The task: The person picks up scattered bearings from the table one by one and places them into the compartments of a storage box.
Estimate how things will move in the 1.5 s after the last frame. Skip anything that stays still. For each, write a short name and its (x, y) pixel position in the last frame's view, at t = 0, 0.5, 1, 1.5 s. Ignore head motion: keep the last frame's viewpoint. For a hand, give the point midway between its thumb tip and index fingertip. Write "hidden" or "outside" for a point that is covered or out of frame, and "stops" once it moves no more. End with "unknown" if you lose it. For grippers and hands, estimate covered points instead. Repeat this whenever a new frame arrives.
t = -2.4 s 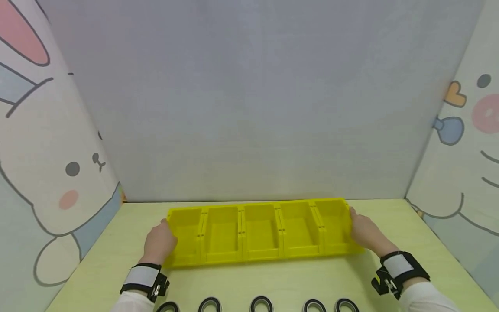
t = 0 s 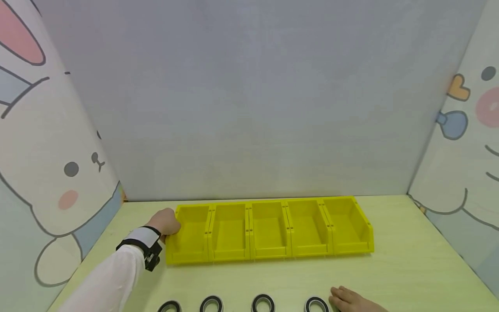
black and silver bearing: hidden (348, 307) (352, 260) (339, 211)
right hand: (315, 294) (323, 298) (331, 256) (320, 212)

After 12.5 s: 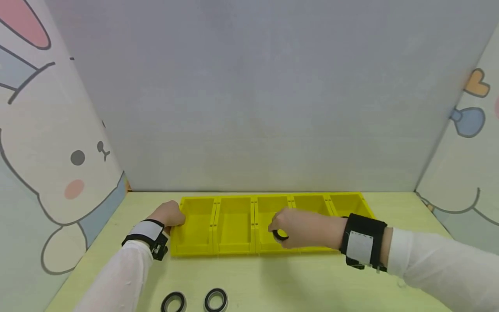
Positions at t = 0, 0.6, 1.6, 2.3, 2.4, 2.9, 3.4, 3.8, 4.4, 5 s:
black and silver bearing: (281, 234) (273, 219) (266, 230) (266, 230) stops
right hand: (268, 231) (261, 216) (258, 227) (258, 223) (254, 215) (222, 224) (204, 272) (200, 289) (206, 300) (205, 303)

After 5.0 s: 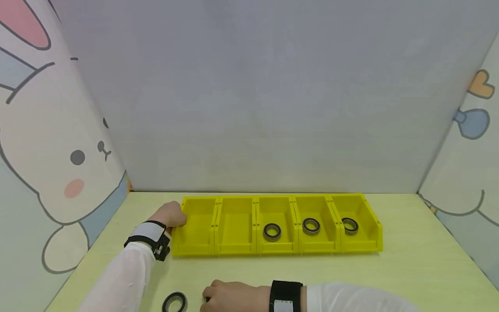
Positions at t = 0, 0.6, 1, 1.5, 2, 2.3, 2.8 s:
black and silver bearing: (211, 301) (217, 295) (222, 291) (225, 247) (230, 232) stops
right hand: (205, 305) (209, 304) (220, 280) (226, 241) (228, 227) stops

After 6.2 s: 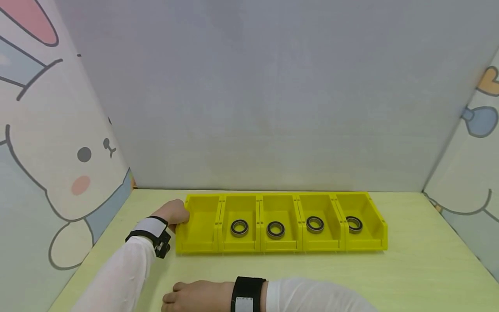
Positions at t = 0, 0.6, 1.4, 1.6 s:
black and silver bearing: (182, 302) (185, 303) (195, 230) (195, 222)
right hand: (174, 307) (188, 293) (198, 226) (198, 219)

